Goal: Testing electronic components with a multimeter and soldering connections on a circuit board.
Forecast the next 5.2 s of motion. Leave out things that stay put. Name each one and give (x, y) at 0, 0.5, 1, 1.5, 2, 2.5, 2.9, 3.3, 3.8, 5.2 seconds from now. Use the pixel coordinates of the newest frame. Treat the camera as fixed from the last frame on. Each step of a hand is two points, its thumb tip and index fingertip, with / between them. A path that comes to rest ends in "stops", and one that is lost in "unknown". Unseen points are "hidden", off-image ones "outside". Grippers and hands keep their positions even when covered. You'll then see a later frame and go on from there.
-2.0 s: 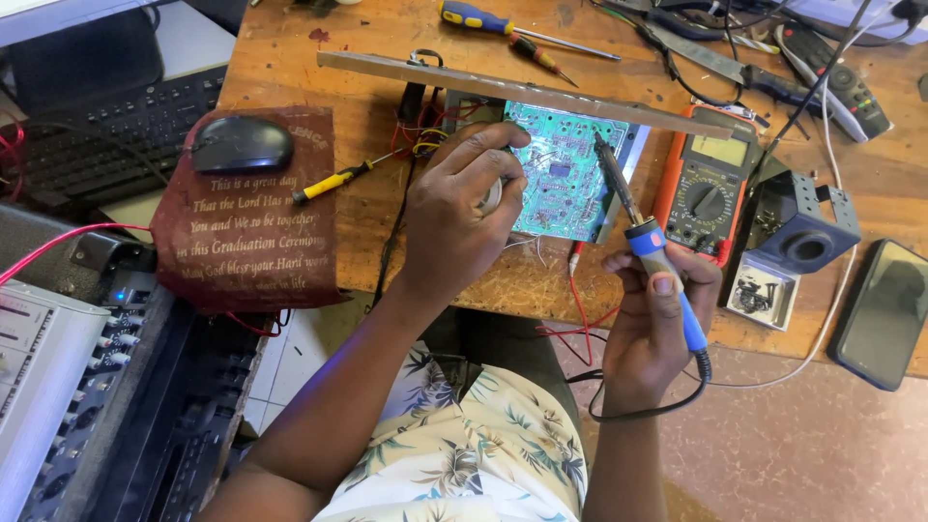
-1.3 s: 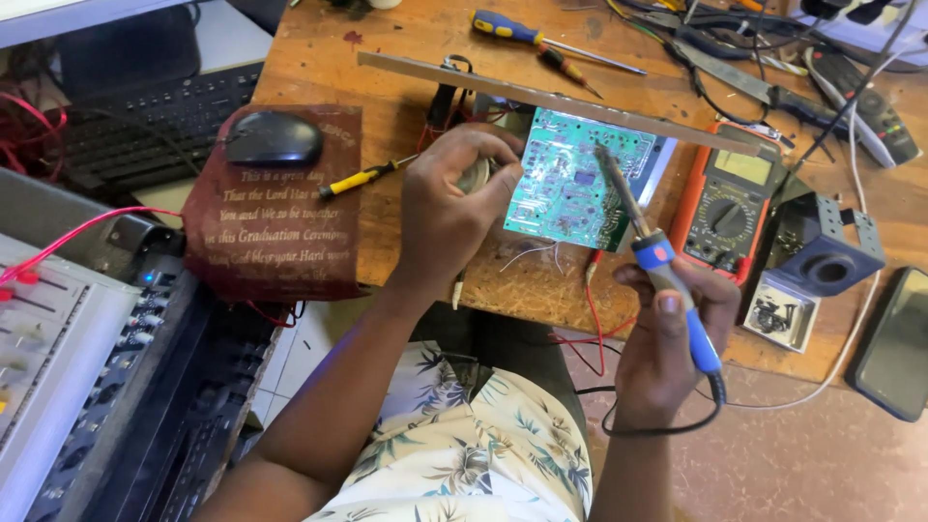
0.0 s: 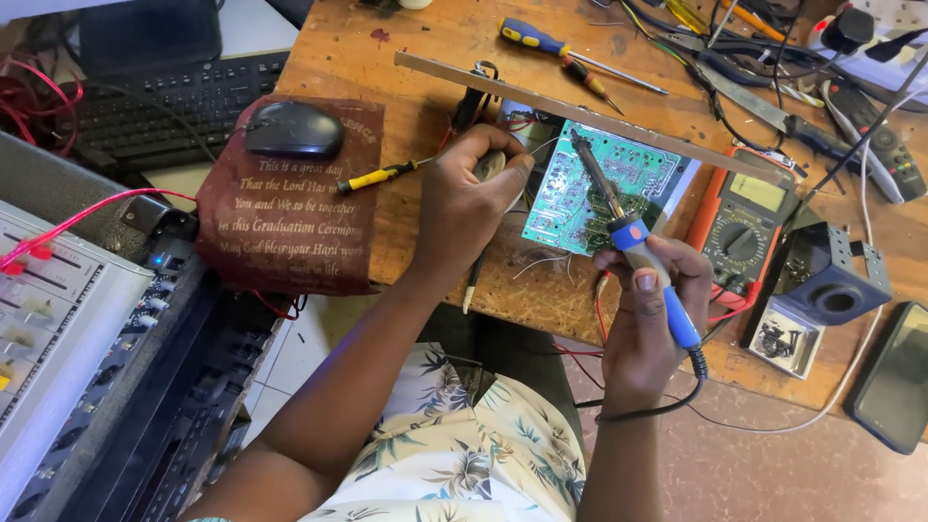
blue and grey soldering iron: (635, 242) (633, 240) (643, 243) (653, 250) (653, 251) (653, 257) (656, 255) (656, 254) (657, 259) (676, 268)
white spool of solder wire: (492, 165) (501, 162) (503, 161) (519, 168) (524, 166) (523, 169) (528, 172) (533, 167) (524, 171) (516, 169)
left hand: (528, 166)/(529, 163) (532, 163)/(534, 159) (535, 165)/(536, 161) (548, 168)/(550, 162) (552, 162)/(553, 161) (554, 164)/(557, 163) (561, 171)/(560, 168) (557, 167)/(559, 164) (552, 176)/(555, 174) (543, 173)/(545, 171)
right hand: (650, 273)/(657, 247) (646, 270)/(653, 246) (659, 275)/(664, 246) (665, 278)/(669, 254) (664, 281)/(668, 255) (653, 282)/(665, 260) (659, 281)/(666, 258) (663, 282)/(668, 256) (670, 288)/(671, 262) (687, 303)/(690, 273)

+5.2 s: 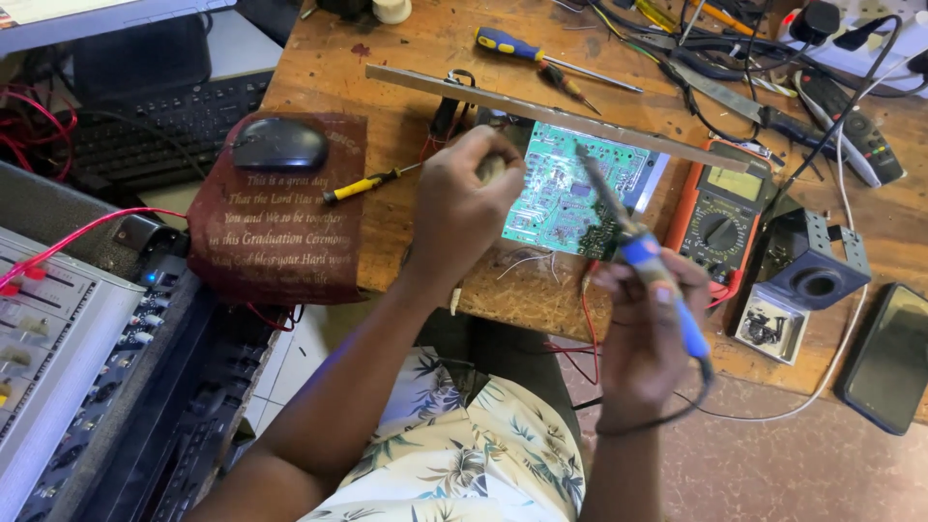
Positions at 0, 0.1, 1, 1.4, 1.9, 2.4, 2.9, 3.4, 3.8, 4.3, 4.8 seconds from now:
blue and grey soldering iron: (644, 255) (714, 294) (826, 317) (819, 311) stops
white spool of solder wire: (492, 170) (456, 187) (411, 239) (394, 227) stops
left hand: (516, 172)/(518, 169) (490, 186)/(483, 182) (420, 230)/(427, 223) (467, 287)/(473, 298) (576, 289)/(563, 321) (597, 320)/(565, 343) (593, 323)/(570, 350) (584, 328)/(564, 348) (524, 305)/(526, 296) (396, 219)/(399, 221) (362, 188)/(363, 173)
right hand: (662, 291)/(665, 262) (737, 326)/(740, 298) (803, 340)/(849, 318) (886, 428)/(924, 407) (583, 313)/(588, 295) (595, 321)/(584, 320) (596, 323)/(582, 325) (587, 330)/(576, 328) (593, 317)/(587, 307) (609, 316)/(590, 303) (577, 316)/(561, 303)

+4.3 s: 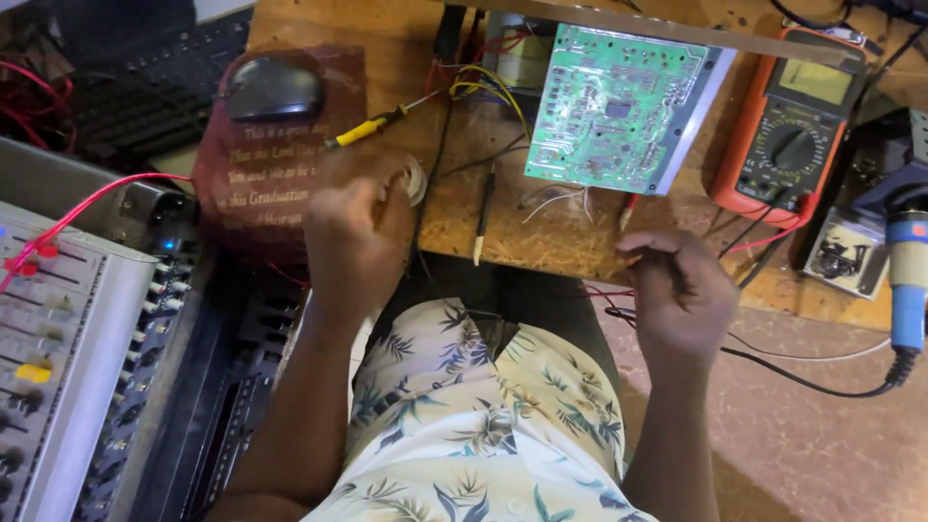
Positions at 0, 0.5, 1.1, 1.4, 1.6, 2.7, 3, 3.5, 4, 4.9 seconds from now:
small yellow screwdriver: (371, 126) (373, 120) (381, 124) (341, 119) (337, 148) (802, 134) (804, 129) (809, 124) (820, 122) (797, 140)
left hand: (402, 165)/(404, 166) (365, 133)/(364, 115) (356, 159)/(372, 142) (314, 164)/(336, 149) (304, 177)/(337, 167) (546, 183)/(534, 113) (550, 181)/(537, 111) (543, 188)/(528, 121) (545, 182)/(526, 117) (534, 184)/(514, 121)
right hand: (649, 259)/(627, 245) (612, 260)/(594, 247) (609, 257)/(589, 248) (618, 265)/(596, 253) (614, 264)/(603, 253) (806, 114)/(779, 107) (808, 114)/(778, 111) (814, 105)/(794, 96) (821, 99)/(799, 87) (794, 118)/(775, 104)

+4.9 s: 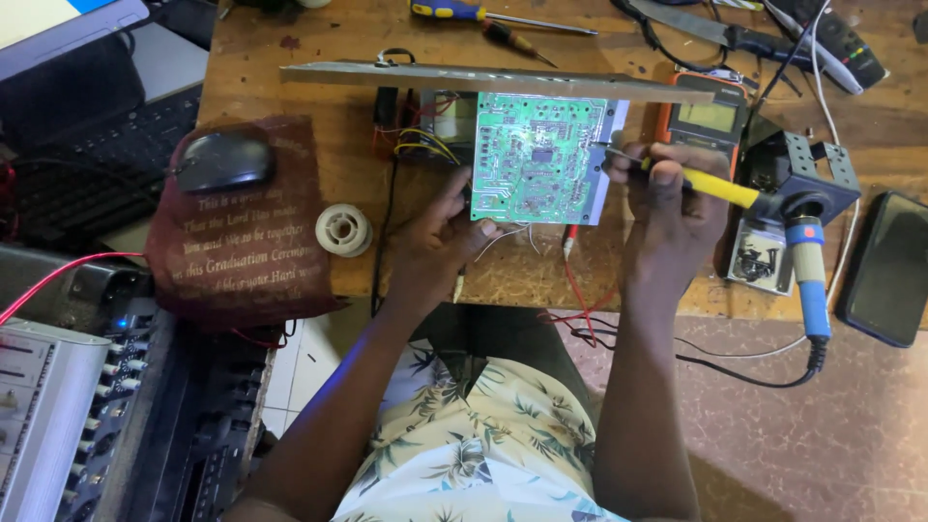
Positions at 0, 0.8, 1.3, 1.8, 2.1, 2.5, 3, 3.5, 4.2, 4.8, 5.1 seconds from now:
small yellow screwdriver: (682, 174) (681, 166) (680, 166) (677, 161) (675, 165) (676, 162) (686, 162) (631, 200) (605, 187) (594, 179) (588, 194)
green circuit board with metal panel: (544, 158) (541, 160) (540, 159) (540, 157) (541, 160) (542, 161) (545, 157) (549, 95) (539, 78) stops
right hand: (673, 157)/(662, 145) (682, 152)/(662, 144) (673, 148)/(662, 141) (674, 149)/(661, 142) (671, 148)/(658, 138) (669, 145)/(655, 135) (673, 149)/(660, 150) (619, 184)/(615, 160) (602, 184)/(596, 160) (605, 196)/(595, 166) (753, 255)/(738, 219)

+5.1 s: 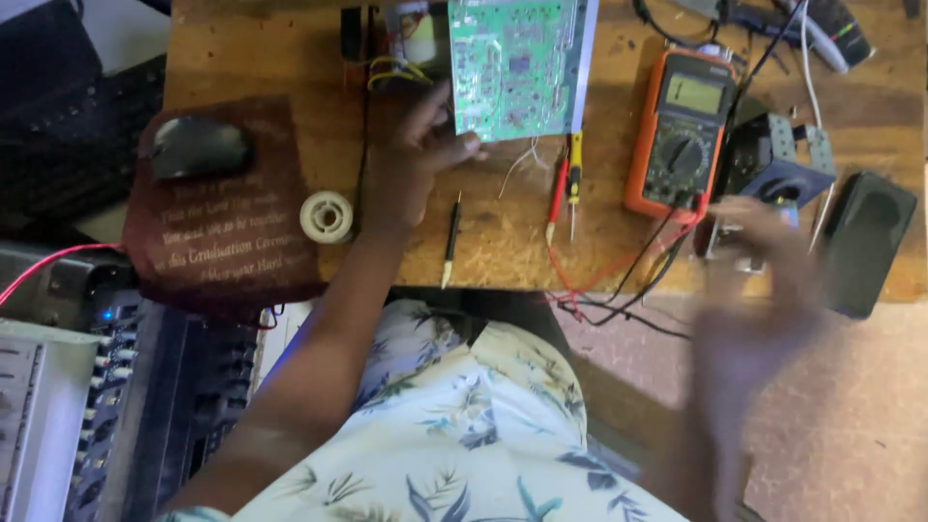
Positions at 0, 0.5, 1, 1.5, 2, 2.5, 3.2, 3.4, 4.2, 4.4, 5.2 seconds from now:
blue and grey soldering iron: (783, 220) (788, 245) (835, 312) (688, 178) (659, 182) (652, 182) stops
green circuit board with metal panel: (521, 65) (504, 98) (495, 109) (502, 110) (505, 92) stops
left hand: (473, 143)/(448, 85) (452, 147)/(450, 103) (451, 157)/(442, 101) (473, 162)/(458, 92) (466, 158)/(466, 95) (465, 155)/(467, 91) (465, 157)/(468, 92) (466, 156)/(466, 91) (466, 156)/(456, 87) (466, 156)/(463, 90) (466, 158)/(467, 97)
right hand: (725, 253)/(714, 220) (782, 285)/(787, 254) (874, 414)/(837, 364) (743, 217)/(721, 185) (698, 208)/(679, 194) (689, 205)/(672, 191) stops

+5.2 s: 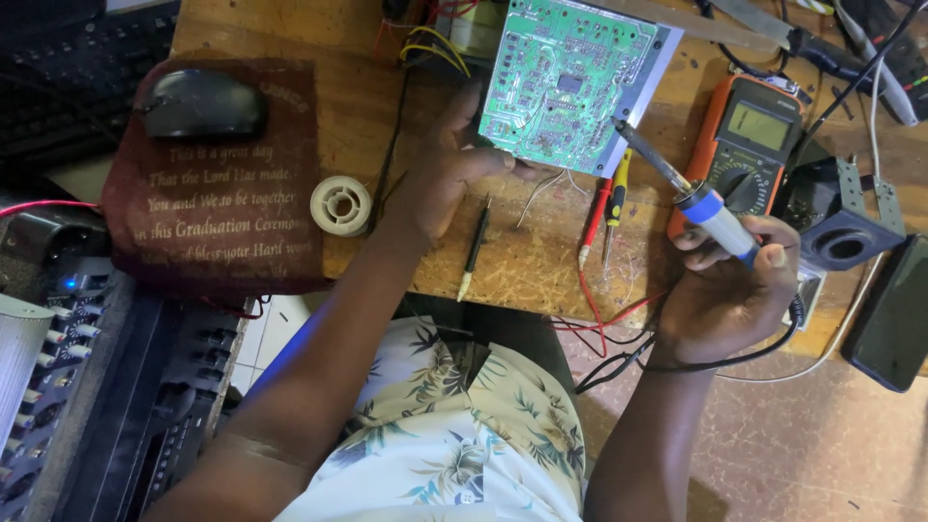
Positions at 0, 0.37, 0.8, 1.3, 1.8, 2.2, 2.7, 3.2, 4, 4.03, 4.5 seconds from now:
right hand: (775, 250)/(742, 230) (765, 249)/(743, 227) (743, 256)/(738, 238) (753, 250)/(742, 231) (756, 251)/(742, 230) (760, 249)/(742, 229) stops

